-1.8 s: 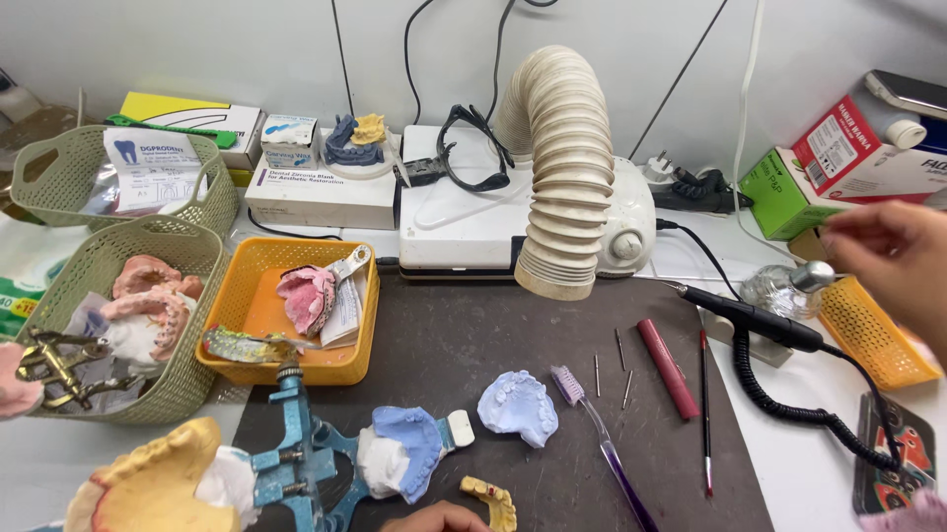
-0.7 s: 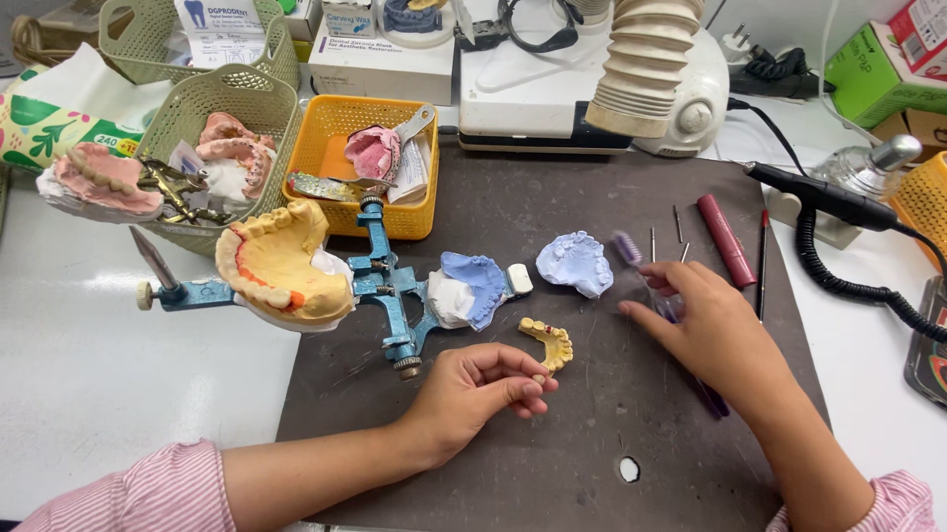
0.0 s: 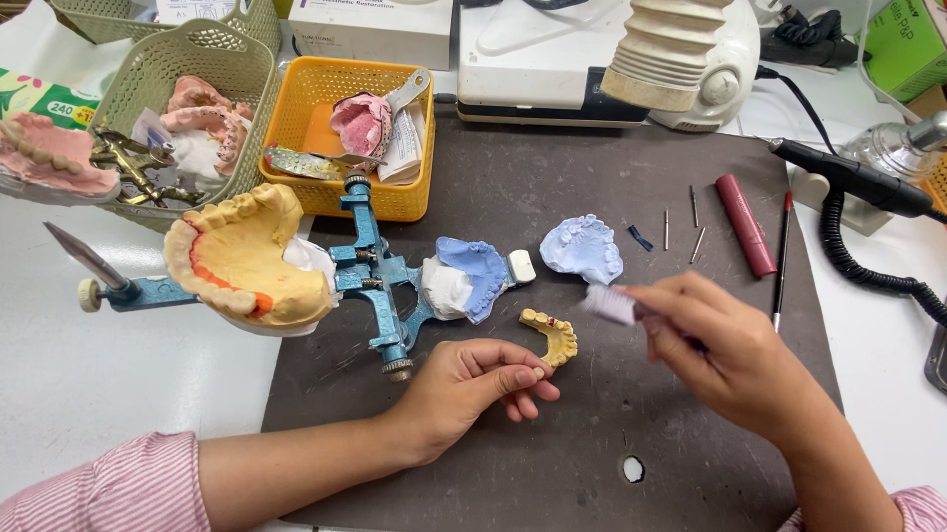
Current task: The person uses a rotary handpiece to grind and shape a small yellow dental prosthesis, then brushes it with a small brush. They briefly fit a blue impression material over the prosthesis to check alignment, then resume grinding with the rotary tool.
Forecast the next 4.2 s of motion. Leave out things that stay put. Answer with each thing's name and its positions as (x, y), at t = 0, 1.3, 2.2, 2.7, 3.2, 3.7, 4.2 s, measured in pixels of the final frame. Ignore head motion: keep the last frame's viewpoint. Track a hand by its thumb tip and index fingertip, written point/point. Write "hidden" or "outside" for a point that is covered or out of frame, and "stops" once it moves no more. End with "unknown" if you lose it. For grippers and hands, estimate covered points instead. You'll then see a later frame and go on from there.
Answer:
purple toothbrush: (658, 325) (673, 358) (645, 342) (654, 342) (652, 347) (660, 343) (668, 340)
right hand: (652, 330)/(627, 295) (634, 373)/(606, 336) (613, 372)/(587, 341) (619, 374)/(590, 342) (613, 381)/(585, 351) (615, 381)/(589, 353) (622, 366)/(600, 339)

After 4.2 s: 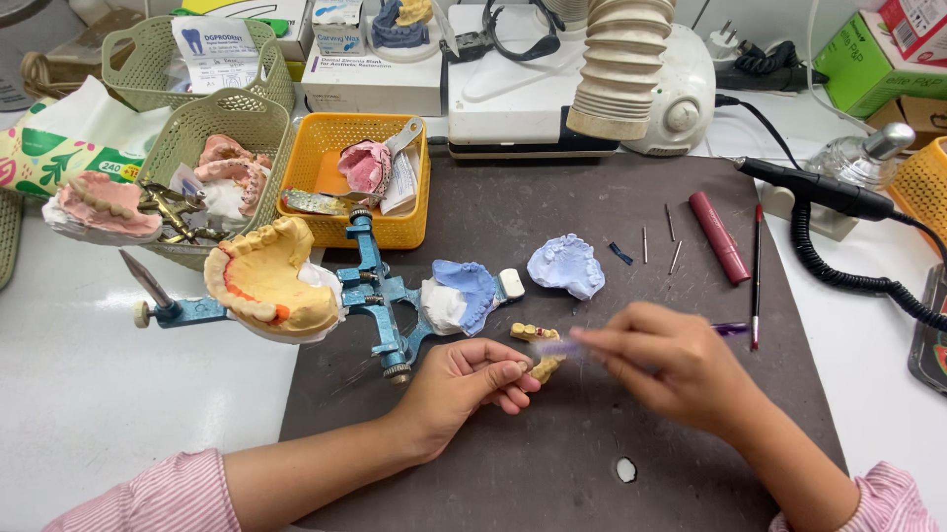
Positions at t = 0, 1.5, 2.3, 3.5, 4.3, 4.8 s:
small yellow dental arch model: (543, 346) (543, 346) (543, 346) (535, 346) (538, 359) (547, 369)
tiny dental crown: (528, 364) (531, 379) (529, 377) (535, 330) (545, 341) (551, 348)
left hand: (512, 373)/(527, 374) (518, 376)/(541, 366) (519, 373)/(533, 343) (506, 407)/(516, 403) (522, 409)/(515, 328) (533, 425)/(513, 333)
right hand: (601, 366)/(578, 342) (547, 392)/(546, 372) (537, 393)/(537, 370) (536, 341)/(538, 323) (545, 362)/(538, 328) (561, 364)/(553, 337)

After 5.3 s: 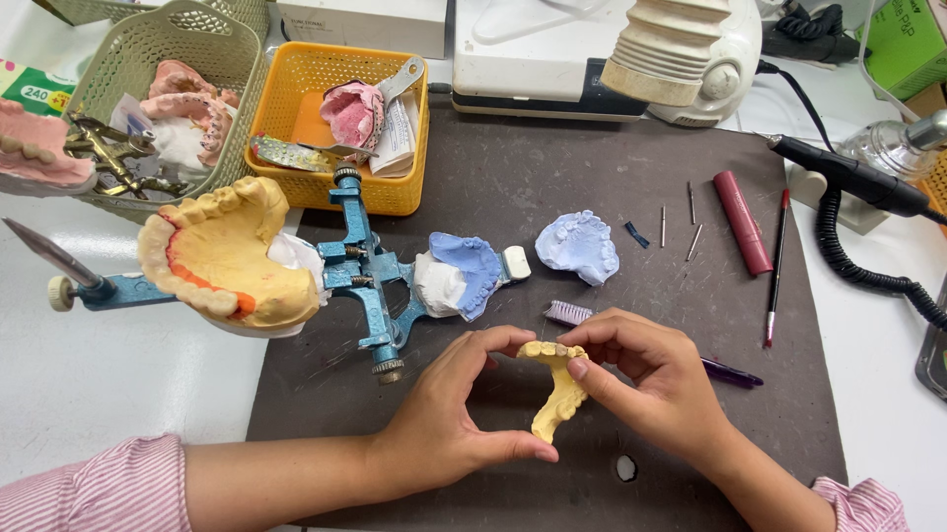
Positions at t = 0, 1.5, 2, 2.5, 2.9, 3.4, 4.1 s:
small yellow dental arch model: (558, 383) (547, 382) (521, 370) (513, 342) (499, 343) (515, 343) (542, 383)
pale blue dental cast: (577, 247) (577, 247) (573, 253) (629, 246) (607, 260) (598, 269) (609, 276)
left hand: (547, 461)/(529, 338) (544, 449)/(533, 355) (532, 434)/(507, 345) (523, 402)/(523, 320) (515, 380)/(511, 314) (517, 394)/(534, 315) (544, 438)/(563, 346)
right hand: (578, 366)/(563, 344) (705, 249)/(697, 258) (581, 263)/(608, 241) (634, 255)/(619, 240) (653, 222)/(595, 210) (631, 240)/(584, 235) (649, 250)/(610, 236)

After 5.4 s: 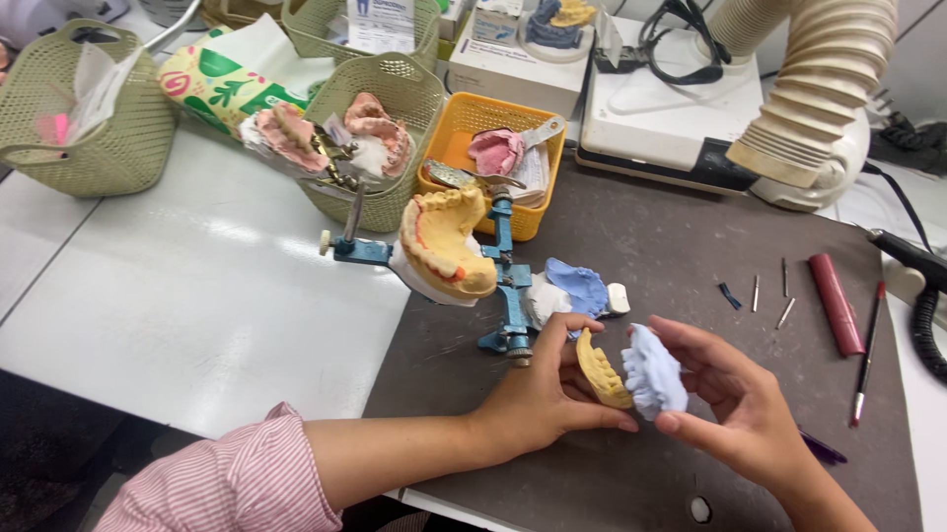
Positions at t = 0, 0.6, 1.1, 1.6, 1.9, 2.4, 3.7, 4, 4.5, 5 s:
small yellow dental arch model: (598, 371) (594, 358) (594, 353) (598, 358) (600, 358) (597, 356) (640, 358) (657, 353) (669, 336) (641, 344)
pale blue dental cast: (653, 372) (632, 364) (632, 359) (636, 360) (638, 357) (637, 357) (631, 388) (641, 365) (659, 350) (634, 371)
left hand: (626, 426)/(601, 334) (615, 406)/(608, 309) (612, 401)/(607, 301) (615, 408)/(610, 309) (619, 411)/(608, 313) (619, 410)/(608, 314) (669, 428)/(675, 375) (650, 393)/(656, 356) outside (345, 195)/(341, 160)
right hand: (656, 416)/(659, 323) (641, 416)/(634, 325) (640, 407)/(635, 321) (642, 407)/(638, 322) (638, 406)/(634, 329) (631, 403)/(638, 329) (326, 416)/(299, 388) (338, 359)/(315, 333) (353, 358)/(348, 353) (535, 415)/(504, 377)

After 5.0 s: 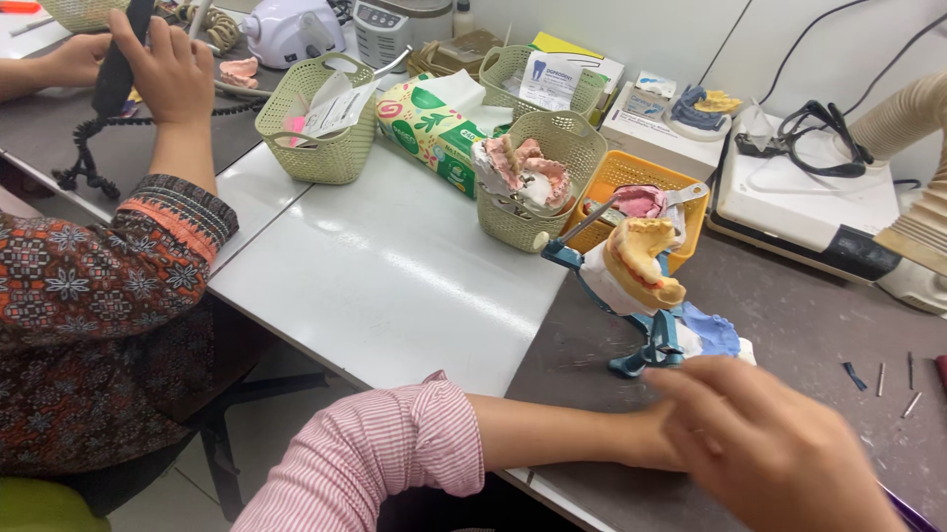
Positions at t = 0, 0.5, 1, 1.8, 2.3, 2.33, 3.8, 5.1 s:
small yellow dental arch model: (753, 402) (723, 397) hidden hidden (794, 464) (791, 467) (776, 450) (778, 438)
pale blue dental cast: (745, 426) (721, 439) (731, 434) (755, 412) (823, 430) (816, 434) (785, 409) (809, 408)
left hand: (507, 210)/(504, 183) (748, 454)/(739, 387) (721, 393)/(725, 414) (695, 368)/(737, 412) (719, 454)/(763, 387) (721, 456)/(768, 389) (753, 461)/(764, 383) (755, 446)/(765, 360)
right hand: (678, 422)/(658, 379) (880, 364)/(873, 349) (864, 394)/(888, 348) (775, 445)/(783, 400) (788, 482)/(866, 408) (783, 483)/(859, 409) (748, 448)/(801, 392) (779, 466)/(812, 391)

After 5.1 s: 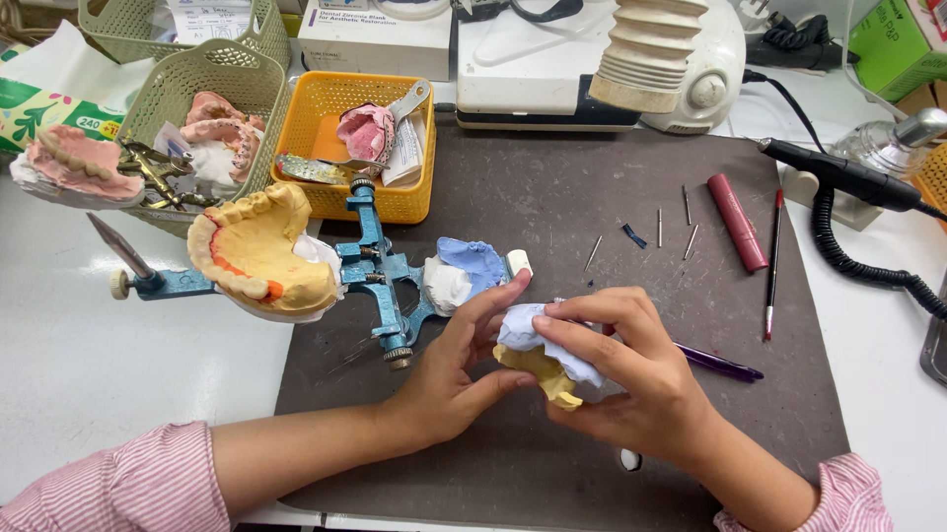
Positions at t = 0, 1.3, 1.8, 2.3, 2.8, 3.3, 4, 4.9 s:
small yellow dental arch model: (539, 374) (541, 374) (517, 379) (521, 372) (514, 396) (518, 399) (522, 407) (510, 338)
pale blue dental cast: (547, 340) (547, 338) (550, 354) (567, 213) (562, 206) stops
black rotary handpiece: (843, 174) (843, 174) (843, 174) (843, 174) (843, 174) (843, 174) (843, 174) (877, 179)
white round control knob: (710, 90) (710, 90) (710, 90) (710, 90) (710, 90) (710, 90) (692, 114) (691, 110)
left hand: (526, 387)/(518, 291) (521, 378)/(525, 303) (518, 355)/(531, 324) (523, 356)/(524, 343) (521, 381)/(526, 365) (520, 381)/(521, 365) (514, 400)/(517, 382) (502, 421)/(542, 391)
right hand: (551, 397)/(542, 324) (545, 390)/(551, 328) (547, 402)/(561, 315) (593, 171)/(574, 192) (701, 194)/(701, 209) (776, 176)/(779, 184) (676, 120)/(694, 113) (857, 198)/(869, 152)

